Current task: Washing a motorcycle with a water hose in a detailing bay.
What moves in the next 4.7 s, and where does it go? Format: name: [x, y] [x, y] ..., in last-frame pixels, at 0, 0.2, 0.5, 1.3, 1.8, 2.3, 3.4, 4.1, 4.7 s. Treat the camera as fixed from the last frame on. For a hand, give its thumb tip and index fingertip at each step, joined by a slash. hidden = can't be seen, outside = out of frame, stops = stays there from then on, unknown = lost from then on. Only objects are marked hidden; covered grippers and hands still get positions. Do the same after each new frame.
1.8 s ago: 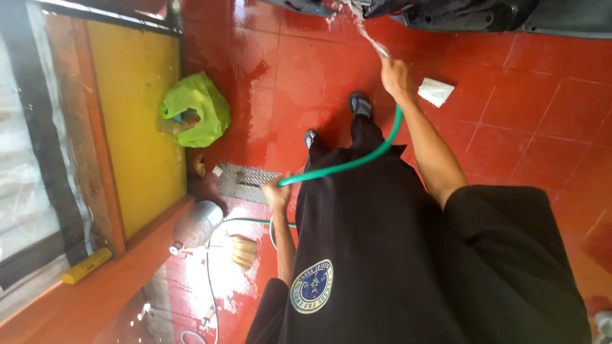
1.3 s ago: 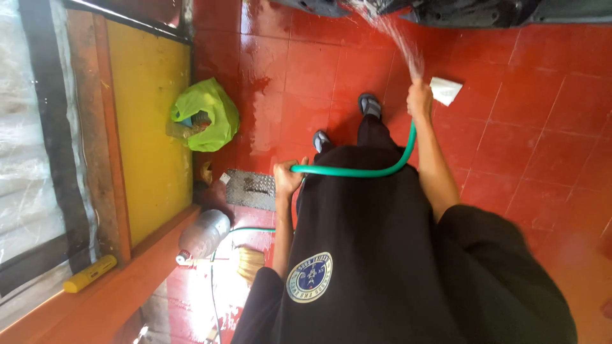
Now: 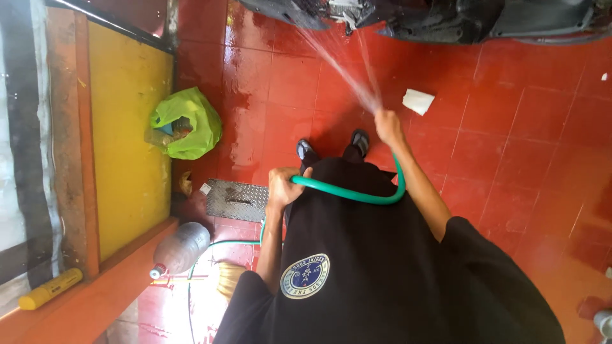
green water hose: [361, 197] [355, 193] [355, 191] [352, 188] [357, 192] [358, 194] [351, 193] [358, 202] [356, 201]
left hand: [310, 171]/[294, 187] [307, 170]/[294, 188] [300, 182]/[301, 176] [345, 61]/[334, 36] [343, 52]/[340, 47] [352, 61]/[334, 53] [371, 81]/[363, 68] [378, 113]/[373, 95] [387, 116]/[389, 103]
right hand: [378, 116]/[377, 125] [384, 112]/[382, 127] [380, 117]/[377, 132] [382, 124]/[378, 133] [379, 123]/[374, 129] [389, 130]/[384, 138] [401, 143]/[394, 155] [415, 162]/[404, 171] [415, 163]/[403, 172]

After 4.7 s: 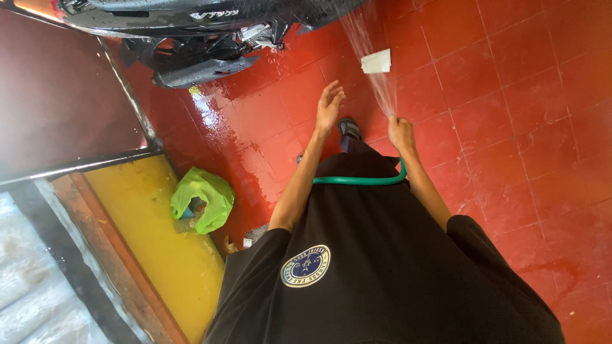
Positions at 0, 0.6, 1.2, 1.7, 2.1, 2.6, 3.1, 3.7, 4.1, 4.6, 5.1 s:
green water hose: [361, 181] [364, 177] [369, 175] [369, 171] [363, 167] [355, 162] [318, 143] [314, 139] [307, 136] [308, 141] [306, 147]
left hand: [341, 93]/[337, 81] [345, 102]/[346, 94] [344, 104]/[346, 95] [352, 113]/[353, 107] [316, 150]/[310, 160] [292, 160]/[306, 175] [246, 123]/[266, 140] [266, 50]/[288, 80] [262, 55]/[274, 84] [256, 70]/[268, 98] [262, 69]/[271, 97]
right hand: [391, 117]/[388, 131] [396, 122]/[397, 135] [418, 108]/[410, 121] [432, 111]/[418, 124] [438, 110]/[427, 123] [415, 83]/[408, 102] [394, 67]/[388, 88] [383, 85]/[373, 103] [382, 83]/[371, 101] [392, 95]/[376, 108] [383, 102]/[369, 115]

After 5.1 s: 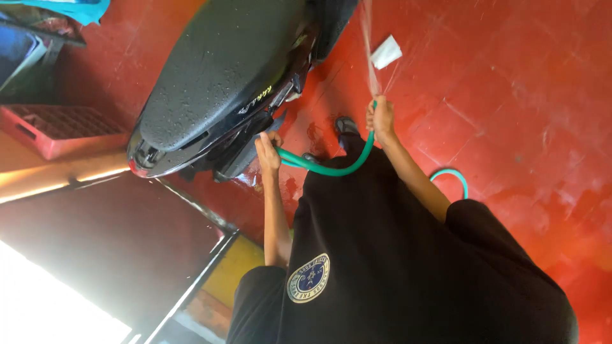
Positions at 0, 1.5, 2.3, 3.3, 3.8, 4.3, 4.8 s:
green water hose: [331, 172] [320, 178] [317, 191] [327, 195] [342, 196] [375, 186] [392, 170]
left hand: [261, 133]/[280, 149] [277, 129]/[280, 148] [277, 139]/[284, 158] [276, 145]/[287, 167] [287, 155]/[297, 174] [309, 164]/[323, 179] [373, 177]/[349, 181]
right hand: [377, 94]/[372, 112] [361, 98]/[358, 114] [351, 105]/[347, 121] [372, 112]/[366, 128] [375, 110]/[371, 125] [413, 87]/[410, 105] [394, 69]/[402, 86]

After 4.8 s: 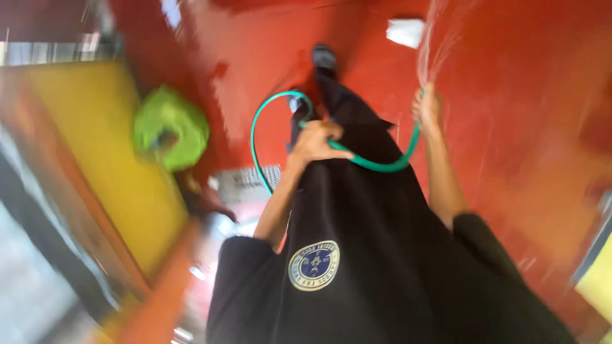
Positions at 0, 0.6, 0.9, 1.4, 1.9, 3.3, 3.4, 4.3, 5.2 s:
green water hose: [358, 160] [321, 110] [313, 102] [314, 92] [310, 106] [356, 118] [356, 117] [340, 127] [346, 132]
left hand: [350, 160]/[326, 143] [378, 117]/[356, 124] [368, 104]/[346, 113] [367, 93]/[344, 102] [366, 99]/[348, 111] [331, 109]/[316, 125] [332, 108]/[316, 125] [321, 116]/[301, 127] [329, 140]/[301, 128]
right hand: [431, 83]/[421, 102] [435, 27]/[435, 49] [421, 13]/[424, 34] [428, 5]/[430, 27] [421, 15]/[423, 36] [347, 33]/[356, 48] [344, 33]/[354, 48] [380, 49]/[374, 70] [382, 19]/[383, 40]

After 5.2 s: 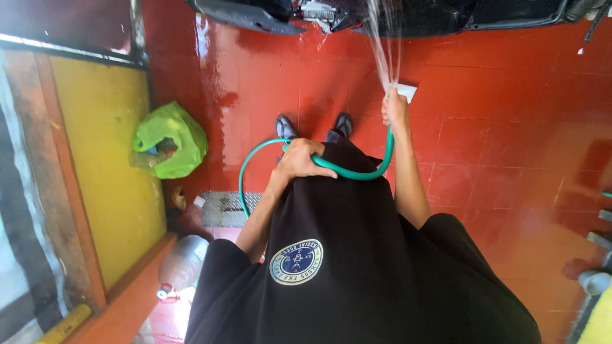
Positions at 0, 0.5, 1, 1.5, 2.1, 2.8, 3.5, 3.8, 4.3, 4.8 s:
green water hose: [348, 174] [342, 169] [338, 166] [346, 167] [344, 174] [350, 178] [351, 181] [355, 187] [350, 193] [362, 201]
left hand: [335, 177]/[312, 163] [330, 173]/[310, 162] [328, 176]/[307, 161] [331, 172]/[309, 159] [328, 172]/[310, 156] [320, 171]/[303, 155] [318, 175]/[301, 161] [328, 182]/[312, 168] [326, 184]/[313, 170] [345, 196]/[332, 182]
right hand: [390, 91]/[388, 106] [368, 68]/[370, 89] [365, 61]/[366, 82] [402, 89]/[395, 108] [417, 126]/[408, 139] [430, 132]/[415, 142] [434, 149]/[418, 155] [432, 158]/[418, 163] [420, 164]/[406, 171] [429, 175]/[413, 179]

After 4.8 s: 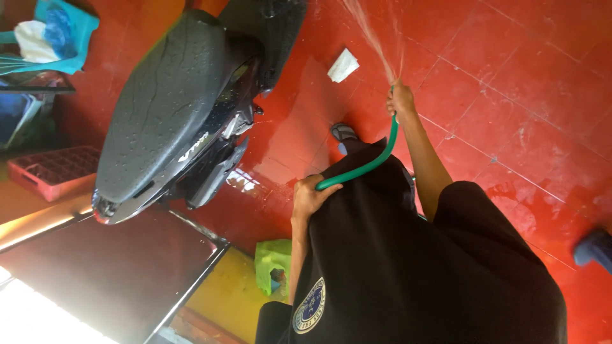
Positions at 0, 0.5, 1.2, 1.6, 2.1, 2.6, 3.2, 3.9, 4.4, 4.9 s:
green water hose: [369, 166] [412, 159] [365, 143] [304, 116] [332, 80] [357, 59] [338, 61] [294, 57] [255, 50] [253, 73]
left hand: [341, 187]/[323, 191] [389, 181]/[368, 185] [342, 168]/[330, 179] [277, 158]/[269, 174] [296, 119]/[280, 128] [314, 99]/[300, 108] [289, 86]/[269, 92] [257, 82]/[239, 85] [217, 62]/[197, 62] [213, 65]/[192, 58]
right hand: [395, 79]/[390, 97] [431, 72]/[426, 88] [364, 47]/[366, 60] [327, 10]/[324, 33] outside outside outside outside outside outside/[286, 3]

